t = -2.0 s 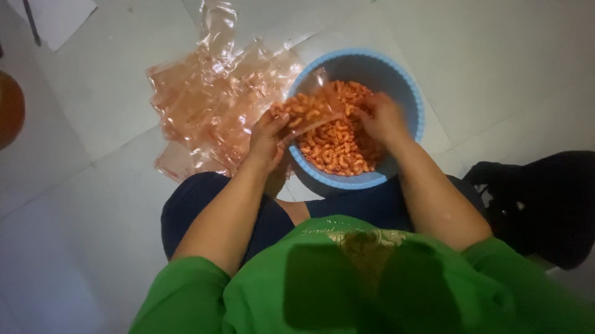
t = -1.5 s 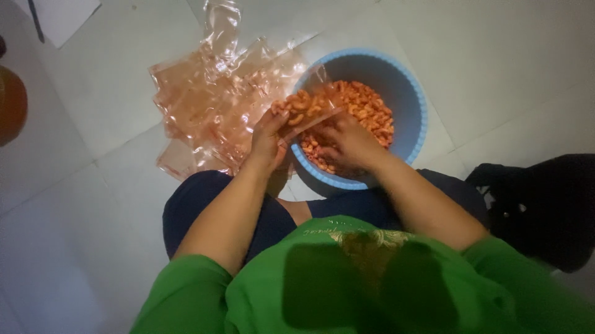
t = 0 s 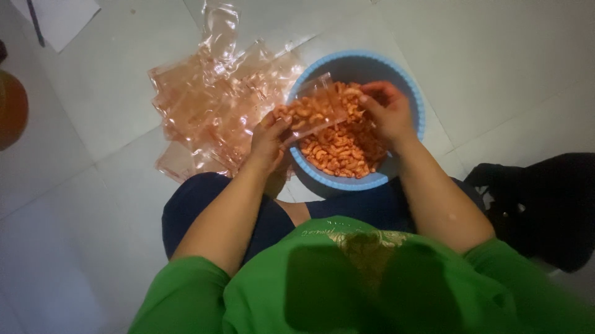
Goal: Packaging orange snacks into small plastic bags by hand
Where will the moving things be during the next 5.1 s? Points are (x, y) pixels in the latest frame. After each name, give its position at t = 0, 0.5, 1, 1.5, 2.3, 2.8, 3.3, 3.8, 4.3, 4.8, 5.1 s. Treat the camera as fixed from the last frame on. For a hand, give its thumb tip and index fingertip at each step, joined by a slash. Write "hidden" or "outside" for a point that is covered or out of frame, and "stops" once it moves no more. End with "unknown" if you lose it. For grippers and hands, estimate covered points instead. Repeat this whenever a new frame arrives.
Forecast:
small clear plastic bag of orange snacks: (312, 110) (319, 112) (319, 112) (318, 116) (325, 143) (322, 145) (325, 111) (326, 113) (322, 118) stops
left hand: (291, 115)/(285, 112) (297, 119)/(290, 116) (298, 118)/(292, 115) (297, 118)/(300, 114) (326, 157)/(322, 145) (325, 143)/(324, 137) (279, 117)/(292, 110) (294, 125)/(298, 125) (307, 124)/(304, 116) (314, 133)/(306, 123) (313, 133)/(304, 125)
right hand: (359, 98)/(363, 88) (354, 107)/(352, 95) (347, 106)/(347, 109) (340, 118)/(340, 109) (340, 130)/(343, 116) (337, 136)/(340, 121) (354, 103)/(363, 91) (347, 117)/(355, 83) (345, 129)/(341, 105) (352, 136)/(342, 107) (342, 133)/(344, 111)

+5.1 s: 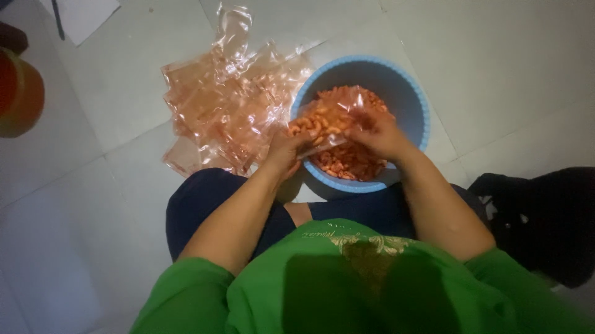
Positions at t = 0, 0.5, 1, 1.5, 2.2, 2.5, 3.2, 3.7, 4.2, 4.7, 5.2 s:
small clear plastic bag of orange snacks: (328, 123) (327, 125) (325, 120) (326, 119) (313, 112) (317, 112) (316, 114) (319, 113) (323, 115) (328, 117) (328, 117)
left hand: (318, 134)/(311, 126) (320, 136)/(311, 126) (318, 130)/(311, 119) (315, 129)/(306, 118) (302, 120)/(297, 114) (297, 119)/(295, 113) (297, 121)/(296, 113) (300, 121)/(298, 113) (303, 123)/(301, 114) stops
right hand: (348, 136)/(350, 115) (345, 133)/(344, 118) (345, 126)/(347, 114) (344, 125)/(351, 121) (359, 125)/(362, 115) (349, 160)/(348, 141) (341, 154)/(344, 145) (369, 103)/(372, 98) (373, 100)/(376, 96) (363, 108)/(366, 102) (372, 101)/(379, 93)

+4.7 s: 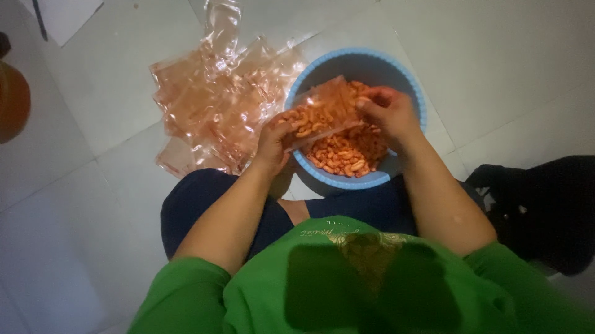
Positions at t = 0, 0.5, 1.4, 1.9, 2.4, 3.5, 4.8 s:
small clear plastic bag of orange snacks: (322, 112) (321, 112) (322, 116) (320, 114) (315, 109) (316, 112) (318, 143)
left hand: (299, 122)/(296, 113) (298, 122)/(296, 113) (302, 122)/(300, 112) (298, 120)/(296, 111) (297, 116)/(295, 111) (300, 118)/(296, 110) (319, 145)/(317, 126)
right hand: (357, 102)/(360, 95) (365, 94)/(373, 86) (355, 104)/(359, 97) (346, 104)/(354, 105) (341, 115)/(349, 98) (337, 118)/(342, 109) (335, 128)/(342, 117)

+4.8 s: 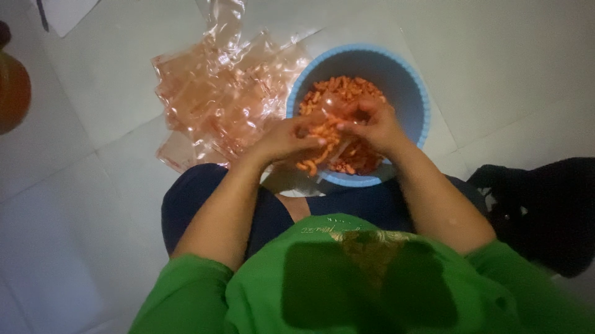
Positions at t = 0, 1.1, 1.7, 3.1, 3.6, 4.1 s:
small clear plastic bag of orange snacks: (323, 140) (325, 147) (323, 148) (322, 154) (321, 153) (329, 136)
left hand: (324, 142)/(321, 123) (331, 150)/(331, 131) (329, 132)/(332, 121) (332, 147)/(331, 137) (331, 147)/(329, 139) (326, 144)/(325, 108)
right hand: (340, 126)/(347, 115) (336, 128)/(336, 113) (338, 132)/(337, 124) (337, 150)/(338, 136) (335, 149)/(332, 127) (343, 120)/(345, 108)

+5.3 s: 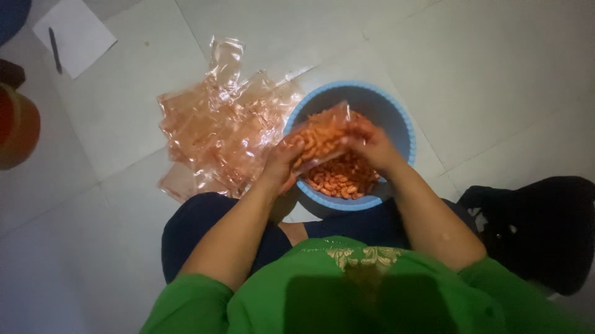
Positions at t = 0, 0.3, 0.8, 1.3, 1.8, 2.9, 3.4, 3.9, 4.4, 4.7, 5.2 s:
small clear plastic bag of orange snacks: (322, 137) (321, 140) (323, 138) (322, 136) (321, 172) (321, 166) (326, 157) (328, 135) (325, 132) stops
left hand: (304, 141)/(301, 133) (312, 147)/(303, 139) (317, 146)/(307, 138) (306, 141)/(305, 137) (320, 156)/(322, 158) (323, 159)/(324, 149) (324, 168)/(322, 140) (313, 145)/(313, 127) (313, 146)/(307, 138) (324, 147)/(312, 141) (284, 126)/(310, 129)
right hand: (339, 141)/(340, 130) (336, 144)/(338, 136) (342, 142)/(346, 126) (339, 139)/(346, 127) (335, 161)/(338, 150) (335, 150)/(337, 143) (339, 146)/(341, 139) (350, 128)/(354, 122) (349, 128)/(353, 123) (347, 131)/(351, 124) (346, 137)/(352, 128)

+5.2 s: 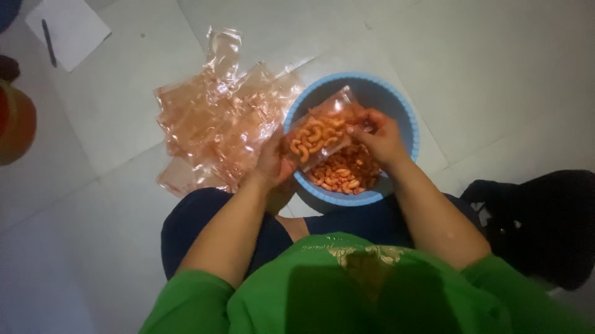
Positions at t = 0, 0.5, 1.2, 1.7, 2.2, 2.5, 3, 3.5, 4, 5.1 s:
small clear plastic bag of orange snacks: (323, 130) (319, 145) (319, 167) (317, 163) (319, 161) (319, 161) (319, 158) (317, 160) stops
left hand: (283, 120)/(309, 124) (260, 116)/(316, 141) (326, 166)/(312, 158) (325, 162)/(322, 148) (322, 162)/(319, 147) (321, 150)/(318, 148) (321, 151)/(324, 140) (318, 147)/(321, 140) (317, 150)/(316, 139) (318, 144)/(327, 144)
right hand: (347, 131)/(352, 122) (345, 143)/(345, 133) (337, 158)/(338, 154) (333, 156)/(340, 151) (332, 154)/(336, 151) (335, 151)/(341, 147) (335, 148)/(343, 140) (332, 152)/(333, 134) (332, 150)/(335, 132) (327, 151)/(326, 129)

